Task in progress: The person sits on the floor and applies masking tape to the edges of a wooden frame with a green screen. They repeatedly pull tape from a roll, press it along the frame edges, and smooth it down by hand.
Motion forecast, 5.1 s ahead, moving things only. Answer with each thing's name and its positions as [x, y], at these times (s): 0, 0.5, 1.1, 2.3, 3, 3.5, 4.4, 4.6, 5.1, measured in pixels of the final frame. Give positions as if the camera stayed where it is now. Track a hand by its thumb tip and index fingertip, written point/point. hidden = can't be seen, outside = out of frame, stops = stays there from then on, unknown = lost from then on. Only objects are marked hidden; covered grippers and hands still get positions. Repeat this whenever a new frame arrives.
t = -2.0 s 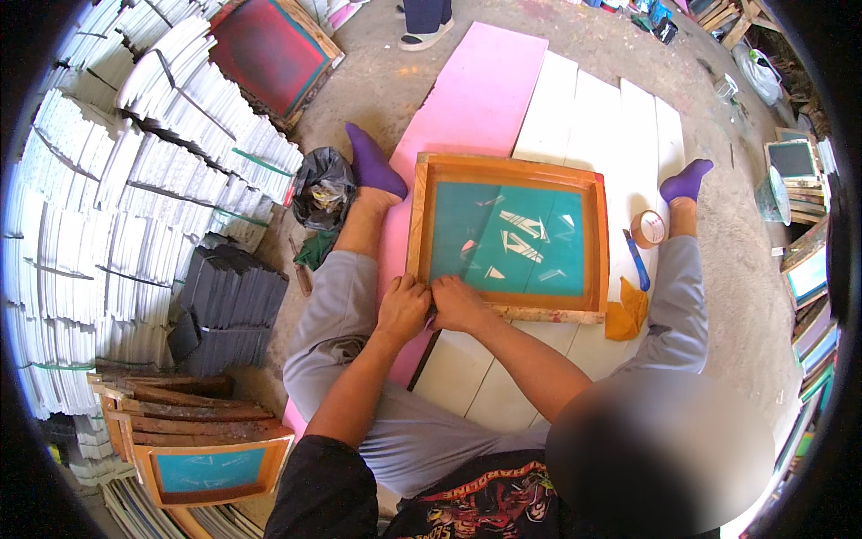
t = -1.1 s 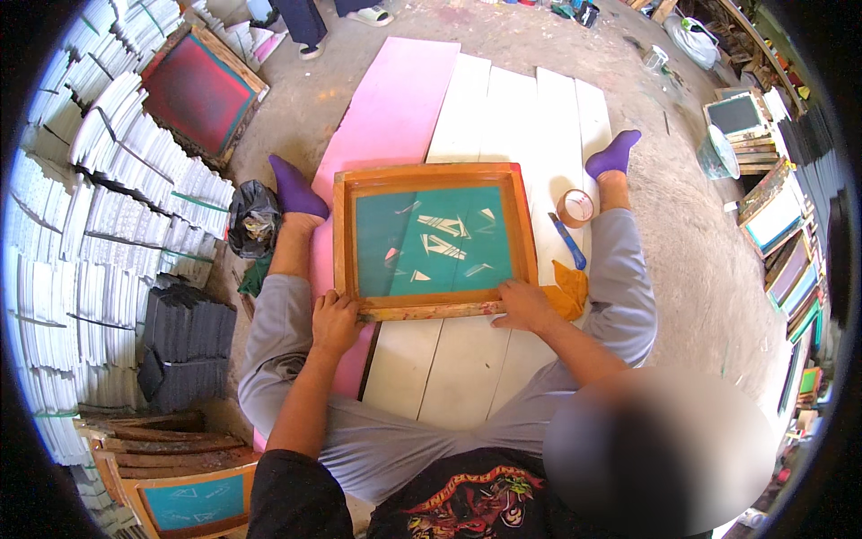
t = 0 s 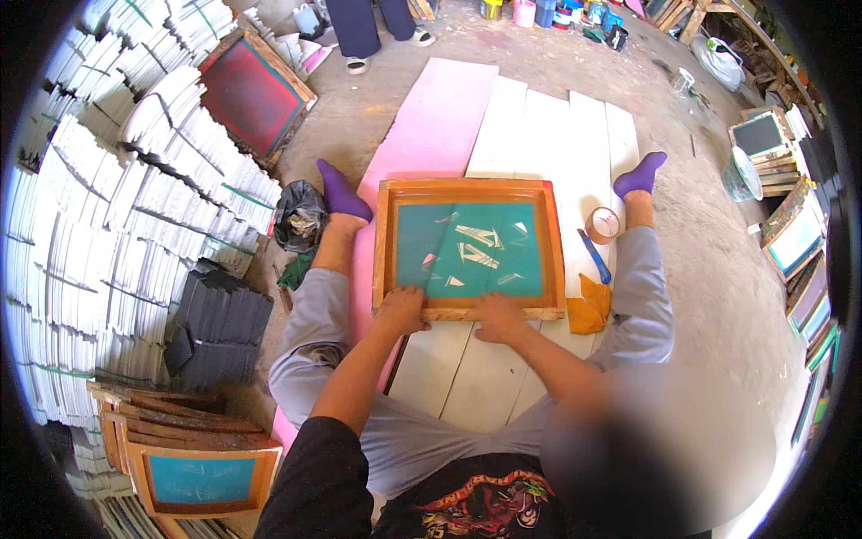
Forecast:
brown tape roll: [602, 225] [602, 225] [602, 225] [602, 225] [602, 225] [602, 225] [601, 224] [583, 211] [542, 254]
left hand: [424, 328]/[415, 299] [422, 324]/[412, 299] [417, 326]/[414, 305] [381, 298]/[370, 292] [386, 302]/[379, 295] [419, 326]/[409, 304] [445, 315]/[426, 294] [472, 278]/[462, 268] [490, 211]/[521, 210]
right hand: [480, 331]/[480, 307] [517, 325]/[525, 303] [540, 290]/[540, 289] [478, 306]/[486, 307] [399, 306]/[411, 309] [512, 302]/[526, 307] [586, 234]/[592, 237] [584, 231]/[584, 229] [553, 277]/[547, 257]

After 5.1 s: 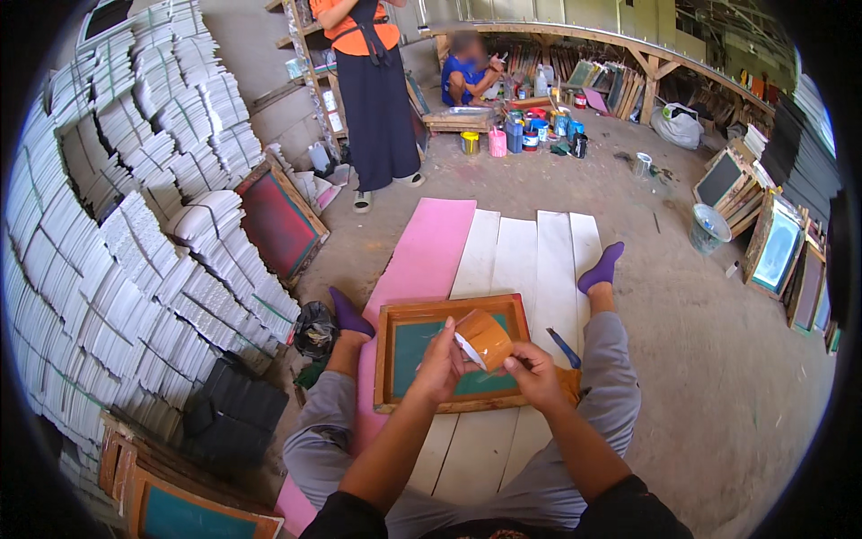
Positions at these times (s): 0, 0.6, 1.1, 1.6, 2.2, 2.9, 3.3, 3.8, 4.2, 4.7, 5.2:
brown tape roll: [482, 340] [475, 329] [466, 331] [461, 332] [467, 353] [474, 377] [468, 402] [456, 417] [463, 423] [481, 434] [469, 427]
left hand: [450, 317]/[479, 315] [453, 316]/[448, 300] [445, 322]/[438, 307] [436, 339]/[433, 324] [468, 339]/[466, 354] [455, 375]/[452, 378] [441, 400]/[432, 407] [439, 418]/[437, 422] [438, 423]/[438, 427] [450, 431]/[449, 435] [458, 426]/[457, 431]
right hand: [506, 361]/[501, 347] [488, 343]/[509, 317] [497, 333]/[503, 323] [508, 317]/[502, 321] [471, 353]/[477, 354] [473, 396]/[485, 358] [461, 419]/[467, 392] [455, 435]/[456, 408] [466, 442]/[466, 414] [496, 438]/[496, 413] [472, 448]/[481, 409]

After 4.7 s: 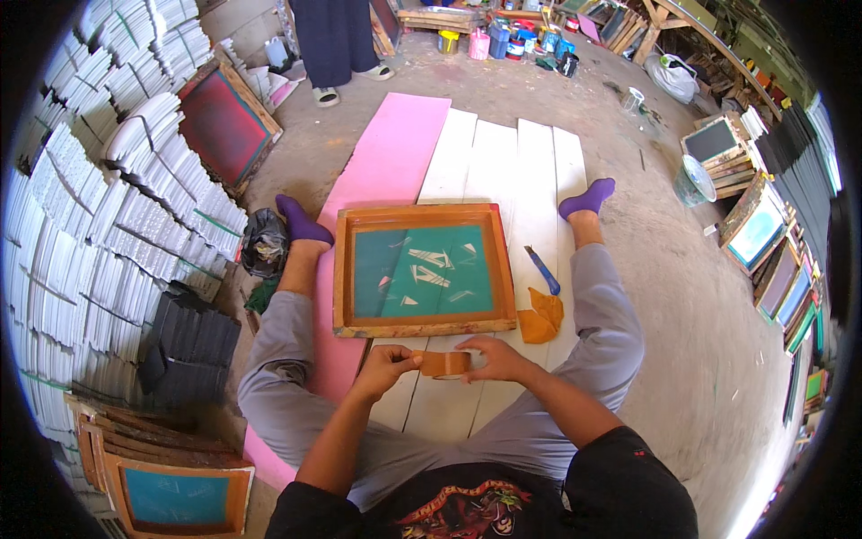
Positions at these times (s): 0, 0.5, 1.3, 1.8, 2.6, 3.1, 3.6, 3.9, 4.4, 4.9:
brown tape roll: [455, 364] [447, 359] [530, 334] [535, 338] [543, 325] [536, 326] [533, 325] stops
left hand: [421, 359]/[418, 363] [431, 355]/[429, 360] [369, 341]/[369, 348] [362, 343]/[362, 348] [355, 335]/[357, 344] [347, 332]/[351, 340] [347, 337]/[349, 345] [350, 334]/[347, 341] stops
right hand: [468, 366]/[468, 337] [444, 379]/[454, 334] [524, 353]/[525, 324] [527, 357]/[530, 329] [531, 345]/[535, 319] [527, 345]/[526, 323] [524, 341]/[523, 325] [524, 341]/[522, 325] [525, 339]/[523, 325] [516, 346]/[513, 326]

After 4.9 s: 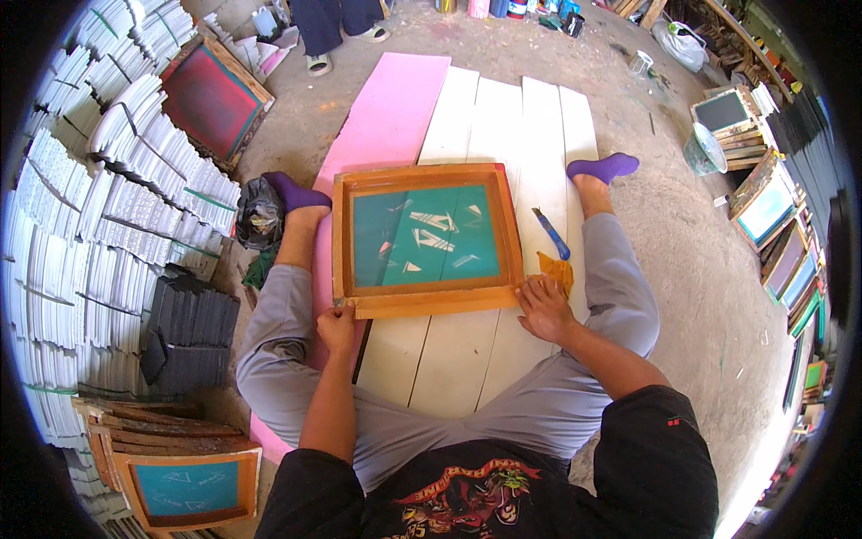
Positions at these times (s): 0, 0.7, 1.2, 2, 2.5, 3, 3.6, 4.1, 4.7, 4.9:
brown tape roll: [537, 292] [544, 290] [544, 290] [544, 290] [544, 290] [544, 290] [551, 293] [549, 197] stops
blue utility knife: [552, 234] [550, 232] [535, 303] [527, 307] [524, 312] [530, 325] [558, 278] [554, 201] [548, 236] [548, 236]
strip of brown tape: [434, 302] [432, 305] [434, 302] [432, 301] [431, 299] [432, 298] [415, 295] [414, 289] [435, 272] [421, 262]
left hand: [349, 303]/[345, 311] [347, 304]/[343, 315] [349, 302]/[344, 311] [347, 303]/[342, 311] [347, 301]/[342, 308] [348, 301]/[342, 309] [324, 294]/[324, 306] [353, 259]/[346, 268] [400, 250]/[390, 247] [379, 240]/[368, 236]
right hand: [523, 313]/[520, 292] [551, 241]/[560, 232] [536, 316]/[540, 291] [525, 328]/[530, 298] [523, 336]/[528, 303] [528, 336]/[536, 313] [549, 295]/[562, 292] [544, 213]/[554, 207] [469, 263]/[467, 240] [433, 280]/[426, 266]

